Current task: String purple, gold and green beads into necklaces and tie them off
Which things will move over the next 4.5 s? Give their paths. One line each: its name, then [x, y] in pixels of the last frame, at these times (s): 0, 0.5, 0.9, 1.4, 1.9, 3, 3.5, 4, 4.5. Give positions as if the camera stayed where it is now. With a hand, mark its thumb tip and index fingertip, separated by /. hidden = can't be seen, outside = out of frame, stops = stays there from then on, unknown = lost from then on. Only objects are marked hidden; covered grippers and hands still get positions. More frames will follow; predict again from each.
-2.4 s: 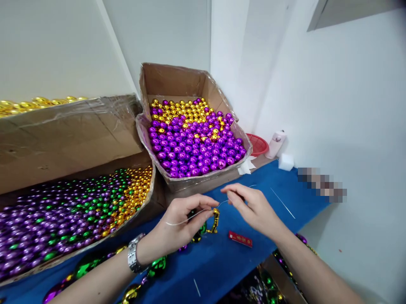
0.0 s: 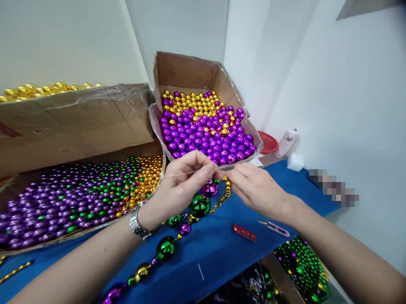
purple, green and gold bead necklace: [185, 226] [156, 215] [161, 236] [174, 241] [187, 234] [188, 238] [183, 247] [181, 248] [179, 244]
left hand: [215, 167]/[214, 173] outside/[160, 16] [86, 63]/[122, 89] [209, 177]/[205, 186] [205, 154]/[202, 167] [202, 190]/[199, 200] [197, 209]/[196, 217] [187, 209]/[186, 216] [184, 207]/[183, 194]

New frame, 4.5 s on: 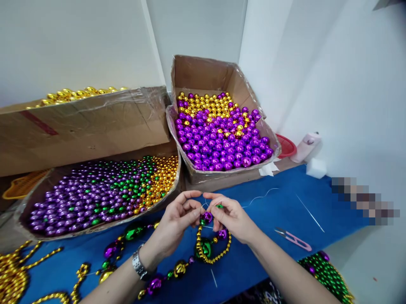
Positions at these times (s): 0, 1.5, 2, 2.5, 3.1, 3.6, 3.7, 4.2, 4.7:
purple, green and gold bead necklace: [198, 247] [198, 246] [199, 245] [198, 245] [204, 239] stops
left hand: [203, 210]/[201, 196] [184, 207]/[187, 216] [181, 202]/[181, 211] [195, 210]/[199, 215] [206, 207]/[204, 215] [205, 207]/[204, 215] [206, 207]/[205, 214] [207, 210]/[208, 215] [202, 208]/[202, 213]
right hand: [212, 209]/[209, 213] [229, 203]/[228, 214] [241, 192]/[240, 200] [233, 210]/[231, 217] [215, 205]/[208, 202] [211, 211]/[205, 209] [212, 210]/[206, 211] [203, 215]/[198, 210] [209, 214]/[207, 214]

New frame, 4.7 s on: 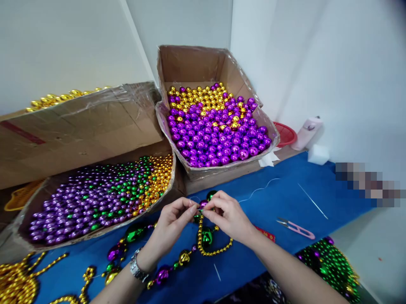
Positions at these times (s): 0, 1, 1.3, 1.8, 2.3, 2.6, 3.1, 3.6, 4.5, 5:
purple, green and gold bead necklace: [200, 239] [201, 241] [201, 244] [202, 244] [203, 248] [210, 242] [212, 235] [213, 240] [211, 243] [205, 237]
pink thread snips: [297, 229] [297, 229] [297, 229] [297, 229] hidden hidden hidden [257, 225] [233, 223] [265, 208]
left hand: [197, 207]/[198, 211] [190, 208]/[186, 218] [190, 217]/[188, 229] [212, 213]/[217, 208] [215, 210]/[215, 197] [225, 212]/[223, 202] [217, 211]/[215, 199] [228, 229]/[232, 207] [227, 234]/[230, 208] [215, 218]/[218, 195]
right hand: [206, 212]/[204, 212] [230, 198]/[234, 206] [224, 212]/[226, 217] [212, 205]/[213, 214] [222, 167]/[218, 174] [238, 173]/[232, 176] [274, 228]/[270, 219] [261, 224]/[252, 223] [237, 223]/[228, 225] [266, 210]/[263, 207]

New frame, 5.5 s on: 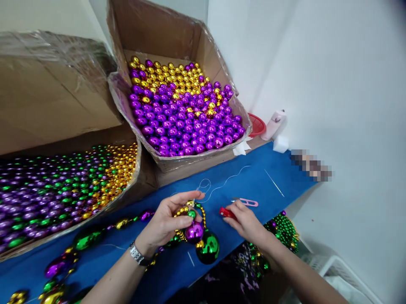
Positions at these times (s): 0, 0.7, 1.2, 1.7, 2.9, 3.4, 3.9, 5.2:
purple, green and gold bead necklace: [183, 233] [184, 242] [183, 242] [172, 242] hidden hidden hidden hidden
red lighter: [228, 214] [212, 207] [208, 208] [238, 198] hidden hidden [363, 294] [224, 235]
long white thread: [223, 183] [223, 183] [223, 183] [223, 183] [223, 183] [223, 183] [223, 183] [183, 217]
left hand: [195, 220]/[200, 195] [201, 227]/[204, 195] [201, 229]/[203, 196] [202, 203]/[197, 169] unknown
right hand: [226, 218]/[224, 213] [203, 208]/[208, 212] [201, 213]/[206, 211] [236, 198]/[234, 193] unknown

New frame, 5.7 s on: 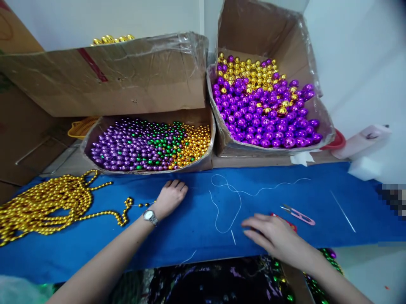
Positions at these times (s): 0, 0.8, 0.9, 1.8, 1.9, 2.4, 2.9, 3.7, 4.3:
long gold bead strand: [49, 205] [38, 199] [37, 199] hidden hidden hidden hidden hidden hidden
left hand: [183, 191]/[187, 193] [203, 201]/[201, 202] [204, 200]/[202, 202] [206, 203]/[204, 194] [205, 204]/[205, 204] [208, 203]/[210, 204] [207, 203]/[206, 211] [207, 205]/[209, 210] [209, 201]/[207, 210]
right hand: [247, 233]/[242, 231] [212, 205]/[213, 208] [210, 208]/[211, 211] [213, 207]/[210, 209] [218, 202]/[215, 207] [212, 210]/[206, 211] [216, 204]/[214, 205] [211, 207]/[206, 204] [222, 189]/[217, 192]

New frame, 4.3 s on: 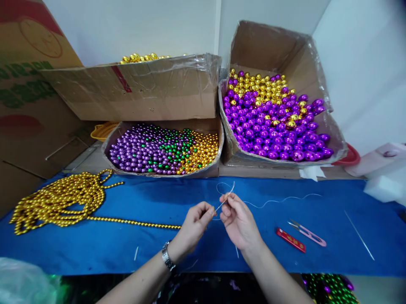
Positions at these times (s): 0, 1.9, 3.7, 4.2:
long gold bead strand: [63, 201] [81, 209] [84, 197] [138, 208]
long white thread: [249, 203] [252, 204] [261, 200] [261, 200]
right hand: [228, 197]/[224, 199] [243, 244]/[245, 248] [206, 206]/[206, 209] [314, 204]/[315, 197]

